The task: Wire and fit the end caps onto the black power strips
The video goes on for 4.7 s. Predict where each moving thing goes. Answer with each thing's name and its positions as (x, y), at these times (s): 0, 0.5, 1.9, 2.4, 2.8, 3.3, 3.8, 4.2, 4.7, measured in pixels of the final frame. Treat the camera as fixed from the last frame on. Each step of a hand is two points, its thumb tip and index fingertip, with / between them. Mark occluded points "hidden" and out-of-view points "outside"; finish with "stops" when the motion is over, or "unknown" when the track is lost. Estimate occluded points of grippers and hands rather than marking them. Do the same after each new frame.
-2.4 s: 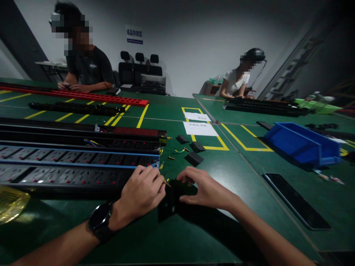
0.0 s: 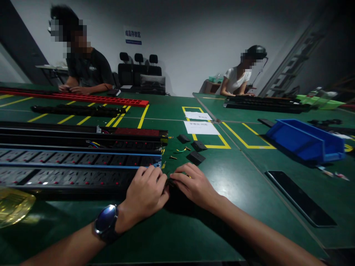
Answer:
left hand: (165, 185)/(162, 184) (165, 187)/(163, 186) (167, 190)/(162, 186) (166, 189)/(163, 184) (167, 188)/(163, 186) (166, 188)/(164, 188) (165, 187)/(163, 185) (166, 187)/(162, 184) (172, 202)/(168, 204)
right hand: (175, 181)/(169, 179) (177, 180)/(171, 179) (178, 180)/(171, 180) (178, 179)/(170, 175) (177, 178)/(171, 176) (175, 178)/(172, 180) (175, 179)/(171, 175) (195, 170)/(193, 173) (186, 175)/(184, 173)

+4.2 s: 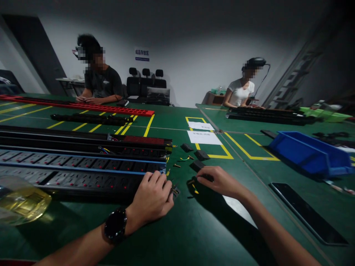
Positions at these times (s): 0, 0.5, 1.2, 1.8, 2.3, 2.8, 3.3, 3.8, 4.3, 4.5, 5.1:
short yellow-green wire: (194, 188) (196, 187) (199, 186) (195, 179) (185, 166) (172, 157) (167, 158) (169, 163) (168, 162) (168, 162) (166, 164)
left hand: (171, 193)/(167, 190) (176, 208)/(173, 209) (176, 179)/(172, 181) (181, 171)/(178, 171) (178, 164)/(176, 165) (169, 157)/(168, 158) (164, 159)/(163, 161) (170, 160)/(166, 165) (169, 160)/(168, 161) (170, 160)/(168, 161) (171, 161)/(165, 164)
right hand: (199, 178)/(196, 181) (190, 183)/(188, 181) (194, 185)/(191, 184) (190, 175)/(189, 176) unknown

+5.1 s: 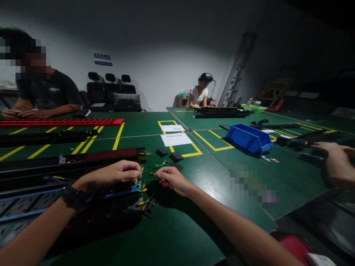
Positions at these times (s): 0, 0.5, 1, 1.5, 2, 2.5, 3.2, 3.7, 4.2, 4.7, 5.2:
short yellow-green wire: (139, 180) (143, 174) (143, 181) (144, 183) stops
left hand: (143, 175)/(139, 179) (142, 176)/(139, 176) (141, 182)/(140, 181) (140, 182)/(140, 184) (140, 183)/(138, 185) (143, 183)/(141, 185) (144, 182)/(142, 183) (144, 183)/(140, 184) (146, 179)/(138, 182) (136, 163)/(130, 167) (130, 161)/(125, 165)

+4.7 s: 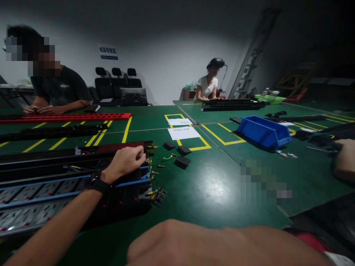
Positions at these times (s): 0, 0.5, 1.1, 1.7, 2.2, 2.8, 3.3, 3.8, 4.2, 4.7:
black plastic end cap: (182, 163) (182, 163) (182, 163) (183, 163) (180, 162) (172, 171) (163, 175) (157, 179) stops
left hand: (144, 155)/(139, 159) (139, 154)/(134, 157) (140, 157)/(134, 161) (140, 158)/(135, 162) (140, 158)/(135, 163) (144, 157)/(138, 161) (152, 170)/(150, 170) (148, 176)/(152, 174) stops

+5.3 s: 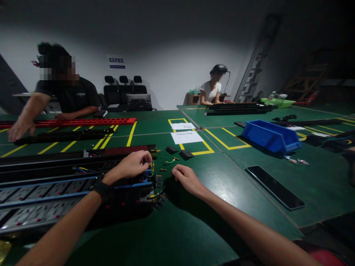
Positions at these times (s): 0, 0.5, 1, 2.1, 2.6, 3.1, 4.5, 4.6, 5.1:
short yellow-green wire: (172, 161) (164, 161) (155, 160) (154, 161) (154, 161) (154, 161) (169, 162) stops
right hand: (174, 171)/(173, 177) (165, 170)/(164, 170) (157, 160)/(155, 162) stops

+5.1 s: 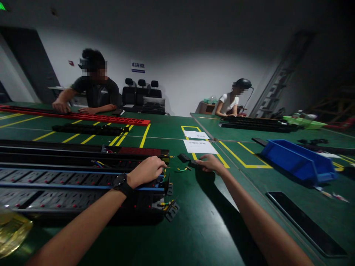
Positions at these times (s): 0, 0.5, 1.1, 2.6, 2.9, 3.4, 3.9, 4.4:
black plastic end cap: (197, 164) (179, 164) (171, 166) (168, 175) stops
right hand: (195, 161)/(198, 162) (182, 163)/(183, 161) (173, 170)/(174, 168) (174, 176)/(166, 168) (173, 176)/(165, 168) (174, 176)/(166, 169) (173, 176)/(165, 166) (174, 176)/(164, 165)

